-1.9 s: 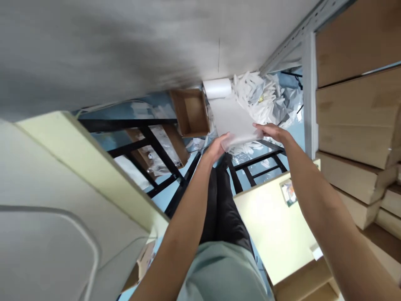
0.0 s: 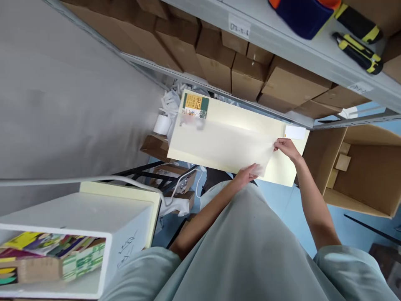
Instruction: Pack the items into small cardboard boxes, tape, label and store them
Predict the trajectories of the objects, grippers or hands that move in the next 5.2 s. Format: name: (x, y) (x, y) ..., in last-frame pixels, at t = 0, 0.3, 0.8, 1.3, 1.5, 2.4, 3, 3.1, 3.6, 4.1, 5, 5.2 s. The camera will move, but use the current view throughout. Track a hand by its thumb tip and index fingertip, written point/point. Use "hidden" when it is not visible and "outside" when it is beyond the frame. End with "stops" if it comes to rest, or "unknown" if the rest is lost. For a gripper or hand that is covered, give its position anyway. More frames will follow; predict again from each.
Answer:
white foam wrapping sheet: (229, 144) (234, 146) (230, 147) (219, 144) (215, 142) (232, 151) (240, 153) (240, 153) (246, 152) (241, 153) (253, 156) (250, 152)
green and yellow book: (194, 110) (194, 110) (194, 110) (194, 110) (192, 110) (212, 107) (255, 159) (255, 158) (254, 157) (254, 158) (255, 155) (250, 153)
left hand: (257, 164)/(259, 165) (256, 169)/(254, 176) (214, 149)/(214, 144) (197, 142)/(200, 142) (180, 117)/(181, 113) (207, 103)/(206, 102) (251, 154)/(249, 154) (250, 154)/(249, 152) (247, 153)/(245, 151) (247, 153)/(246, 151) (253, 159)/(253, 154) (245, 153)/(246, 154)
right hand: (274, 145)/(275, 148) (272, 149)/(274, 152) (262, 147)/(261, 150) (193, 128)/(196, 132) (196, 130)/(199, 133) (217, 144)/(217, 147) (262, 161)/(259, 162) (262, 161)/(260, 162) (266, 160)/(265, 161) (267, 161)/(265, 162) (261, 159)/(260, 161) (250, 156)/(247, 158)

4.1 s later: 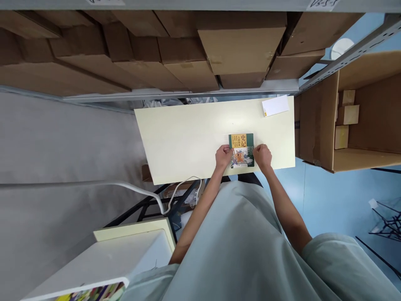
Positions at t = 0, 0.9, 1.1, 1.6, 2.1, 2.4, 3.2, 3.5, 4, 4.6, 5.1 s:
white foam wrapping sheet: (222, 152) (230, 153) (223, 153) (216, 151) (223, 151) (254, 150) (253, 147) (249, 164) (249, 164) (249, 164) (254, 147)
green and yellow book: (241, 150) (236, 150) (226, 152) (217, 151) (224, 151) (254, 149) (254, 148) (249, 164) (249, 164) (249, 164) (255, 146)
black and yellow utility knife: outside outside outside outside outside outside outside outside outside outside (268, 145)
left hand: (232, 148)/(231, 146) (237, 154)/(237, 148) (223, 152)/(226, 153) (204, 151)/(206, 151) (211, 151)/(213, 151) (238, 149)/(240, 150) (235, 147)/(239, 148) (220, 108)/(228, 105) (232, 48)/(250, 45) (232, 132)/(239, 128) (247, 149)/(242, 145)
right hand: (258, 149)/(255, 151) (243, 152)/(244, 154) (227, 155)/(226, 157) (231, 147)/(232, 146) (230, 150)/(233, 149) (259, 147)/(262, 146) (249, 152)/(244, 146) (255, 89)/(250, 73) outside (296, 21)/(300, 20) (265, 148)/(268, 145)

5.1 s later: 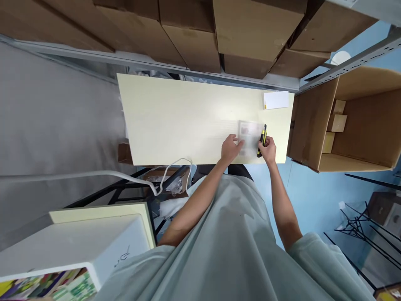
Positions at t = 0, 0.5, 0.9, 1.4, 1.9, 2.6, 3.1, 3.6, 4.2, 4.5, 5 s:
black and yellow utility knife: (263, 140) (241, 131) (239, 132) (240, 133) (239, 130) (240, 136) (240, 134) (239, 133) (239, 159) (239, 166) (309, 14)
left hand: (242, 141)/(237, 136) (234, 140)/(236, 139) (234, 133)/(235, 128) (235, 134)/(234, 128) (235, 133)/(233, 128) (232, 123)/(232, 124) (231, 124)/(232, 124) (232, 122)/(231, 124) (232, 122)/(231, 124) (233, 122)/(231, 125) (281, 37)/(290, 31)
right hand: (260, 142)/(263, 139) (238, 137)/(242, 130) (238, 138)/(241, 127) (240, 140)/(244, 127) (238, 133)/(243, 122) (239, 143)/(241, 130) (238, 139)/(242, 129) (238, 139)/(240, 126) (243, 167)/(238, 155) (242, 172)/(239, 161) (317, 27)/outside

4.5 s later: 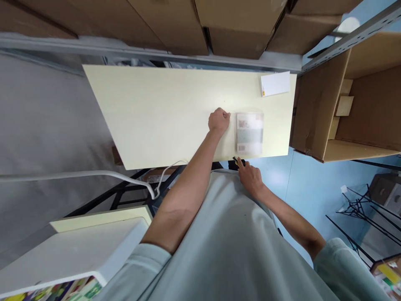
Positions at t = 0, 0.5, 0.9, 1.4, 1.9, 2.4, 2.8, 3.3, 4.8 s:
white foam wrapping sheet: (249, 134) (249, 134) (249, 134) (249, 134) (250, 133) (252, 142) (248, 126) (223, 134) hidden
green and yellow book: (249, 134) (249, 134) (249, 134) (249, 134) (250, 132) (252, 141) (247, 124) (223, 130) hidden
black and yellow utility knife: (239, 162) outside hidden hidden hidden hidden hidden hidden hidden
left hand: (228, 114)/(227, 118) outside outside (231, 134)/(231, 132) (241, 139)/(237, 132) (248, 136)/(239, 136) (227, 115)/(220, 113) (219, 130)/(221, 125) unknown
right hand: (243, 169)/(239, 157) outside unknown

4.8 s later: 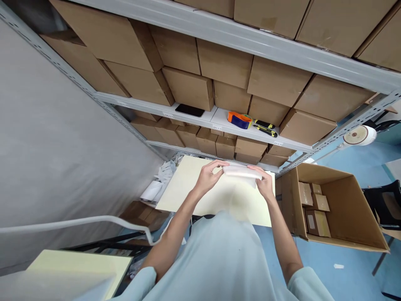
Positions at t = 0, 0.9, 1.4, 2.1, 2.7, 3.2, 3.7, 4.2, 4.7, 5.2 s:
white foam wrapping sheet: (241, 171) (242, 166) (236, 169) (208, 175) (186, 169) (186, 170) (189, 172) stops
green and yellow book: (241, 171) (242, 166) (236, 169) (210, 172) (187, 167) (187, 169) (189, 172) stops
left hand: (226, 168)/(227, 168) (227, 168)/(227, 168) (224, 168)/(224, 169) (196, 176)/(199, 174) (171, 174)/(174, 171) (176, 177)/(179, 173) (147, 201)/(149, 196) outside outside unknown
right hand: (251, 173)/(249, 172) (253, 181)/(249, 175) (248, 172)/(246, 178) (222, 176)/(223, 175) (194, 169)/(196, 170) (193, 170)/(195, 171) (176, 182)/(181, 180) (89, 275)/(101, 263) outside outside

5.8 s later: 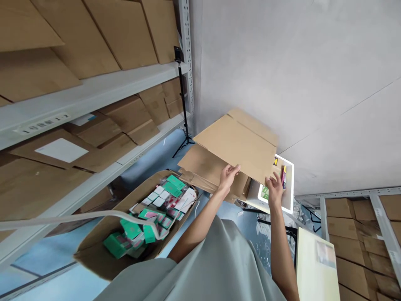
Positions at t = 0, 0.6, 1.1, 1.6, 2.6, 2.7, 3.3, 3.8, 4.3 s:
small folding cardboard box: (238, 144) (327, 216) outside outside outside outside outside outside outside
left hand: (241, 166)/(236, 170) (312, 206)/(303, 208) (368, 282)/(354, 276) (361, 283)/(360, 275) (374, 298)/(370, 299) (380, 298)/(377, 300) outside outside outside
right hand: (267, 178)/(273, 173) (360, 297)/outside outside outside outside outside outside outside outside

